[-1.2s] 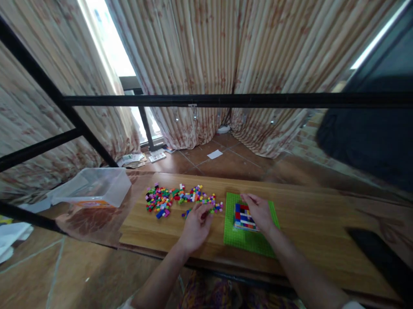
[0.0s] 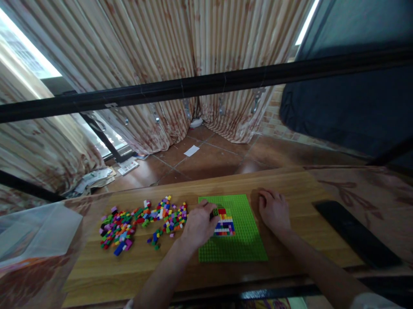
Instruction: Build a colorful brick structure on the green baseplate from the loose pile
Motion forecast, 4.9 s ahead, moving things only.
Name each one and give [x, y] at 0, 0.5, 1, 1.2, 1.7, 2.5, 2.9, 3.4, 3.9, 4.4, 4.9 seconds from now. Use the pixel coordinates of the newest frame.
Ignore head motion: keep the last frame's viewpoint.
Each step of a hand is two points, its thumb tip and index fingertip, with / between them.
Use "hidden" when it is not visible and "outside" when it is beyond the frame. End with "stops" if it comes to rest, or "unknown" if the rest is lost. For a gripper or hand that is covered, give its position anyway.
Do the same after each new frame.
lime green brick: [215, 212] [204, 216] [201, 215] [202, 216] [211, 211] stops
left hand: [216, 217]/[219, 210] [207, 223]/[207, 216] [204, 222]/[204, 212] [206, 223]/[205, 215] [209, 218]/[210, 208] [208, 211]/[213, 209] [209, 209]/[215, 210] [210, 209]/[214, 210] [210, 210]/[214, 210] [210, 211]/[215, 209] [157, 228]/[158, 219]

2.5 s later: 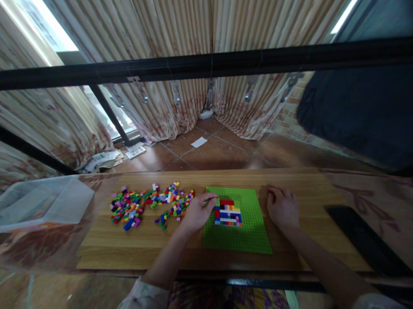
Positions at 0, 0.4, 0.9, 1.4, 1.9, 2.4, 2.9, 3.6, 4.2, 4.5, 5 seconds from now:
red brick: hidden hidden hidden hidden hidden hidden hidden [195, 203] [207, 200] [209, 209] [216, 207]
left hand: [216, 200]/[221, 199] [217, 198]/[222, 200] [218, 199]/[222, 200] [218, 199]/[221, 200] [217, 200]/[223, 199] [165, 210]/[166, 201] [148, 208]/[151, 196] [197, 205]/[199, 201] [208, 202]/[209, 197] [211, 214]/[211, 208] [218, 211]/[220, 206]

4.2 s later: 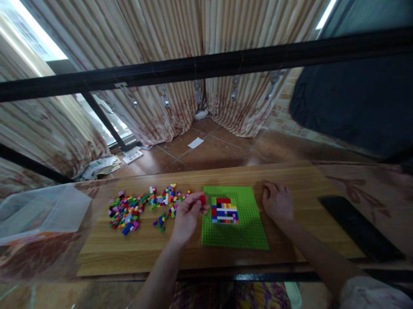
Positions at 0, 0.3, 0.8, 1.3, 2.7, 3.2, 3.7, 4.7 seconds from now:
red brick: [203, 199] [206, 208] [213, 206] hidden [225, 200] [217, 205] [214, 212] [217, 209]
left hand: [204, 201]/[205, 196] [208, 213]/[208, 207] [214, 209]/[216, 204] [231, 200]/[236, 200] [225, 205]/[231, 197] [218, 210]/[221, 201] [214, 214]/[219, 208] [221, 207]/[211, 195]

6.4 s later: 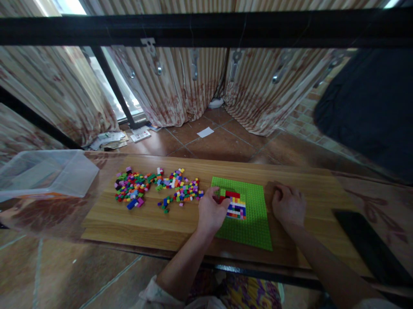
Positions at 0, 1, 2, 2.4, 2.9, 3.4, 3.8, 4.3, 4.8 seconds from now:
red brick: [221, 200] [218, 199] [196, 207] [164, 215] [162, 212] [161, 214] [165, 210] stops
light blue brick: hidden hidden hidden hidden hidden [164, 192] [193, 209] [229, 202] [227, 199]
left hand: [227, 199]/[219, 189] [229, 199]/[219, 191] [200, 208]/[200, 208] [167, 215]/[170, 209] [163, 218]/[168, 211] [163, 215]/[168, 212] stops
right hand: [278, 192]/[276, 187] [278, 192]/[276, 188] [276, 195]/[274, 190] [219, 203]/[215, 198] [158, 184]/[158, 181] [160, 194]/[161, 188] [191, 213]/[192, 205] [230, 205]/[228, 200] [229, 202]/[226, 200]

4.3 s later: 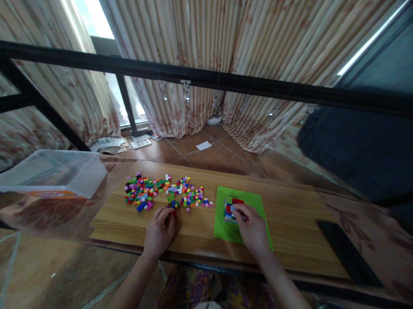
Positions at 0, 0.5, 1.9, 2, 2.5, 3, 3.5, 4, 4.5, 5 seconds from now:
light blue brick: [233, 209] [230, 206] [229, 206] [228, 206] [229, 205] [229, 208] [208, 211] [186, 214] [183, 217] [233, 209]
right hand: [234, 210]/[232, 207] [233, 208]/[229, 207] [232, 210]/[227, 208] [232, 211]/[227, 208] [233, 212]/[229, 208] [232, 214]/[229, 209] [216, 217]/[211, 213] [207, 225]/[202, 222] [183, 219]/[181, 218] [237, 211]/[234, 208]

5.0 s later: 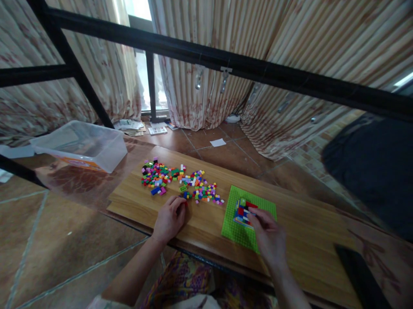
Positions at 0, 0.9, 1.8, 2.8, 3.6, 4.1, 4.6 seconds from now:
light blue brick: [247, 211] [248, 203] [248, 202] hidden [248, 203] stops
small pink brick: hidden [217, 202] [217, 202] [217, 202] [217, 208] [259, 207] [251, 206]
right hand: [251, 214]/[247, 210] [249, 206]/[245, 191] [247, 202]/[246, 195] [231, 208]/[226, 205] [222, 210]/[217, 210] [260, 203]/[252, 202] [254, 203]/[247, 198]

